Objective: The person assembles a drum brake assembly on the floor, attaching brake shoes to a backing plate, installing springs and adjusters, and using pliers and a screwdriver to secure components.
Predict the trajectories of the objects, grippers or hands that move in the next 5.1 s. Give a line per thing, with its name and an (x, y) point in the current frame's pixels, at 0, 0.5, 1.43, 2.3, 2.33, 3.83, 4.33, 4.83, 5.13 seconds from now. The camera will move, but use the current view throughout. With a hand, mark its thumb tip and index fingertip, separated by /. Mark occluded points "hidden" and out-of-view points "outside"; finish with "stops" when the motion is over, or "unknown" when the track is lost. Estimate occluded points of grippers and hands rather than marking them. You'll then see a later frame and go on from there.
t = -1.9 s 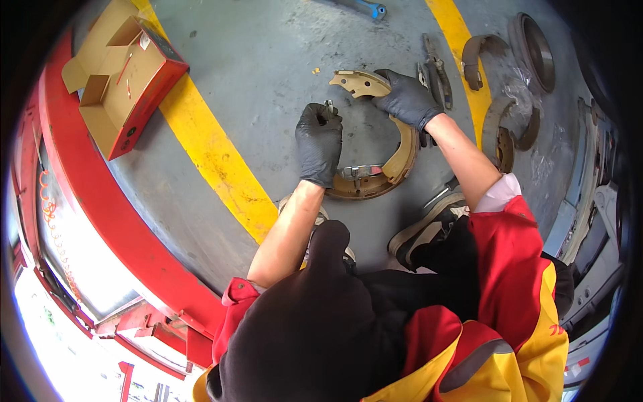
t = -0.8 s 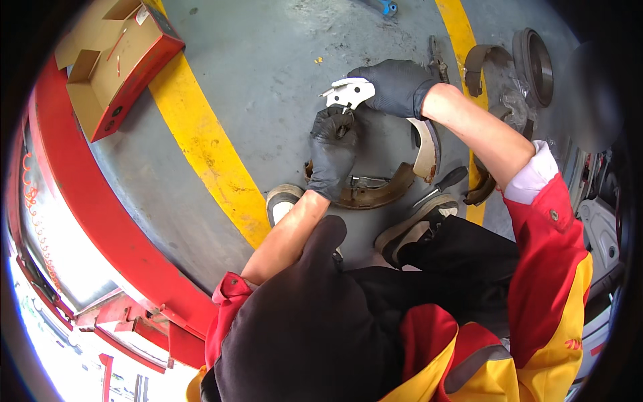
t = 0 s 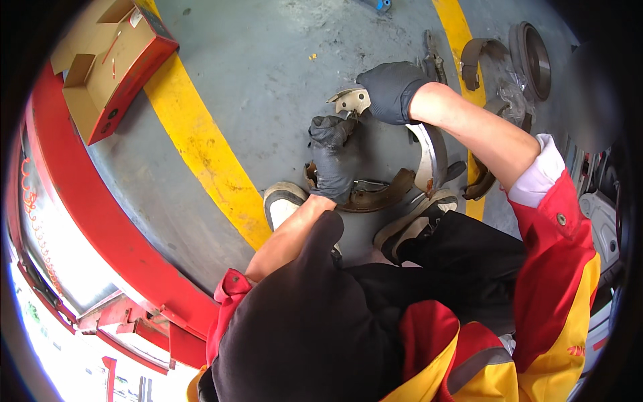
plain tan brake shoe: (408, 121) (404, 118) (390, 125) (393, 129) (392, 128) (383, 109) (400, 92) (403, 99) (403, 99)
adjuster strut with coil spring: (350, 118) (347, 121) (337, 140) (335, 160) (334, 161) (351, 110) stops
left hand: (352, 132)/(352, 126) (354, 131)/(351, 127) (343, 143)/(332, 137) (340, 142)/(356, 96) (340, 143)/(355, 96) (329, 193)/(345, 177) (302, 167)/(328, 127) (213, 154)/(237, 104) (306, 129)/(352, 55)
right hand: (366, 107)/(369, 96) (365, 113)/(351, 92) (357, 123)/(347, 96) (345, 134)/(344, 137) (345, 133)/(344, 136) (371, 112)/(370, 87) (389, 92)/(395, 72) (452, 180)/(448, 172) (452, 193)/(449, 186)

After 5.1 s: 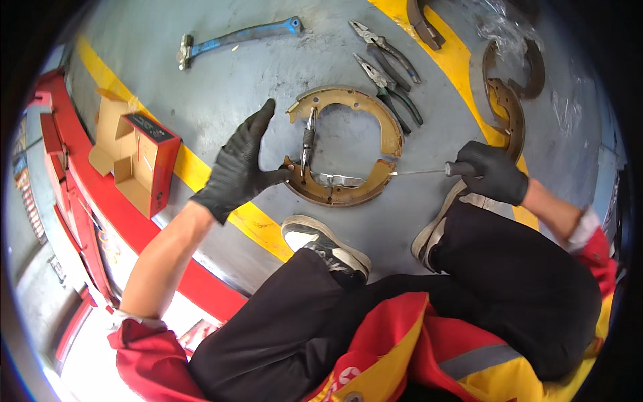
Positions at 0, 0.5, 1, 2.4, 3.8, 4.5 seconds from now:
black-handled screwdriver: (447, 169) (357, 161) (330, 168) (305, 154) (324, 111) (331, 98)
left hand: (280, 175)/(272, 105) (321, 141)/(323, 86) (316, 138)/(321, 87) (322, 142)/(318, 87) (335, 133)/(335, 84) (334, 128)/(338, 85)
right hand: (466, 177)/(459, 169) (357, 178)/(354, 175) (323, 196)/(323, 181) (294, 151)/(277, 166) (324, 111)/(327, 137) (348, 116)/(372, 125)

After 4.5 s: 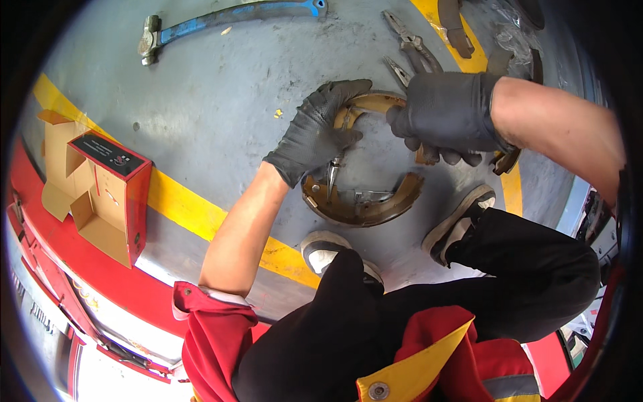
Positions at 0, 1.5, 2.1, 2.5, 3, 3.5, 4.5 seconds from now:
plain tan brake shoe: (382, 102) (408, 123) (383, 104) (364, 100) (380, 97) (383, 101) (404, 112)
adjuster strut with coil spring: (335, 163) (334, 170) (335, 170) (336, 169) (343, 165) (342, 152) (341, 149)
black-handled screwdriver: (392, 117) (379, 113) (381, 130) (364, 131) (368, 133) (374, 133) (380, 88)
left hand: (355, 136)/(366, 86) (357, 112)/(360, 95) (357, 110)/(365, 84) (360, 107)/(362, 83) (361, 109)/(367, 83) (362, 115)/(370, 85) (355, 115)/(356, 86)
right hand: (408, 140)/(428, 150) (408, 131)/(393, 119) (400, 161)/(412, 151) (409, 158)/(398, 147) (389, 167)/(404, 164) (389, 170)/(397, 160) (359, 137)/(375, 141)

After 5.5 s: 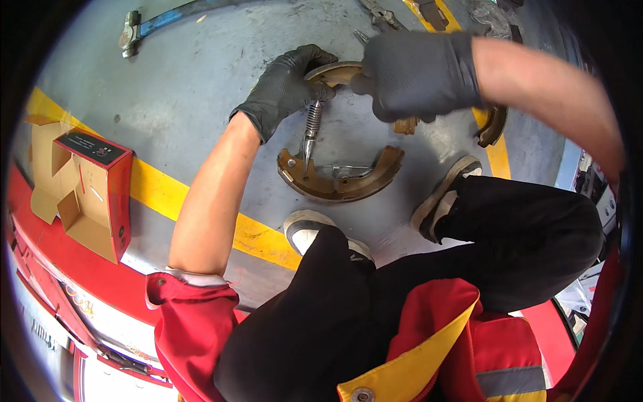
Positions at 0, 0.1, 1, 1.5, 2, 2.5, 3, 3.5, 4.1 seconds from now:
plain tan brake shoe: (354, 72) (364, 74) (358, 75) (361, 79) (370, 84) (321, 83) (373, 86) (325, 83) (368, 86)
black-handled screwdriver: (360, 84) (365, 92) (363, 83) (360, 94) (364, 108) (366, 109) (369, 111) (355, 86) (376, 107)
left hand: (328, 93)/(329, 64) (333, 93)/(337, 64) (334, 97)/(335, 67) (324, 99)/(337, 69) (322, 102)/(333, 67) (328, 94)/(334, 69) (323, 106)/(329, 69) stops
right hand: (393, 109)/(399, 105) (397, 117)/(388, 104) (409, 105)/(416, 96) (405, 121)/(402, 113) (402, 139)/(416, 140) (375, 93)/(395, 93) (408, 139)/(385, 105) (410, 83)/(395, 80) (422, 127)/(398, 109)

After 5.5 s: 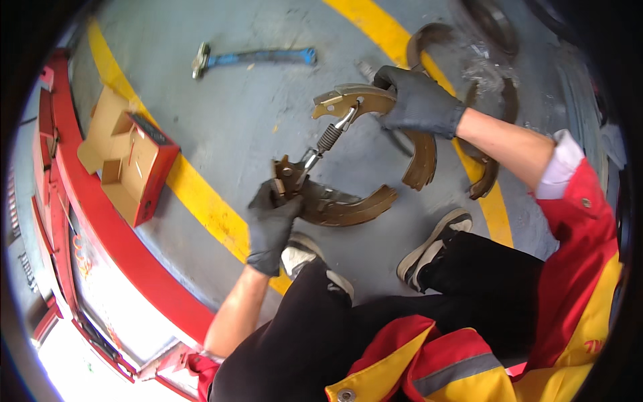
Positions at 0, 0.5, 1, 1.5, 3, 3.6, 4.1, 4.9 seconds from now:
plain tan brake shoe: (394, 113) (514, 93) (522, 109) (523, 103) (514, 102) (510, 116) (510, 123) (512, 124)
brake shoe with silver lever: (323, 209) (392, 107) (414, 144) (470, 182) (425, 129) (394, 126) (382, 141) (386, 109)
adjuster strut with coil spring: (328, 140) (447, 70) (476, 106) (517, 146) (463, 75) (456, 64) (449, 70) (469, 97)
left hand: (299, 197)/(288, 183) (384, 108)/(336, 32) (405, 133)/(350, 91) (466, 182)/(461, 158) (427, 114)/(401, 78) (386, 87)/(374, 74) (375, 94)/(375, 90) (389, 148)/(368, 86)
right hand: (381, 111)/(382, 95) (505, 97)/(500, 59) (516, 115)/(515, 72) (532, 97)/(516, 81) (502, 93)/(494, 80) (503, 94)/(487, 94) (503, 99)/(493, 102) (504, 131)/(504, 88)

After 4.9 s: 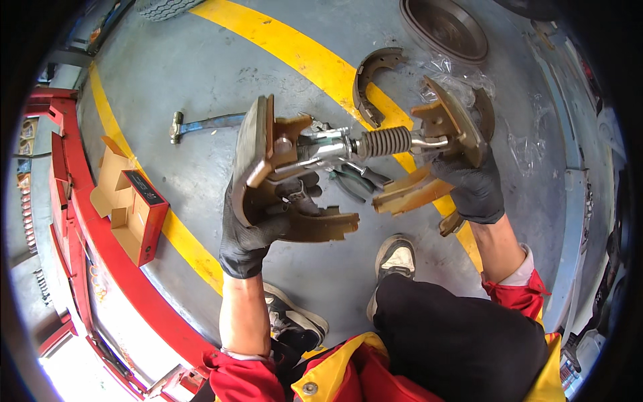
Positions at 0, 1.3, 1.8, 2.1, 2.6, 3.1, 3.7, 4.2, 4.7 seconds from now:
plain tan brake shoe: (447, 156) (442, 125) (435, 159) (429, 177) (411, 184) (421, 184) (432, 174) (441, 169) (446, 165)
brake shoe with silver lever: (273, 186) (252, 189) (264, 199) (253, 183) (248, 180) (255, 184) (263, 185) (269, 187) (273, 184)
adjuster strut with coil spring: (377, 143) (389, 221) (386, 203) (354, 216) (340, 209) (344, 197) (347, 185) (356, 181) (362, 179)
left hand: (284, 220)/(271, 159) (266, 188)/(262, 167) (272, 188)/(267, 164) (283, 197)/(263, 160) (282, 216)/(257, 151) (292, 216)/(263, 150) (277, 186)/(271, 151) (277, 185)/(274, 151) (264, 181)/(275, 147)
right hand: (431, 170)/(436, 112) (430, 152)/(447, 144) (419, 171)/(430, 149) (420, 216)/(437, 174) (415, 218)/(432, 172) (422, 210)/(431, 145) (426, 200)/(439, 133) (431, 197)/(442, 123) (434, 198)/(446, 122)

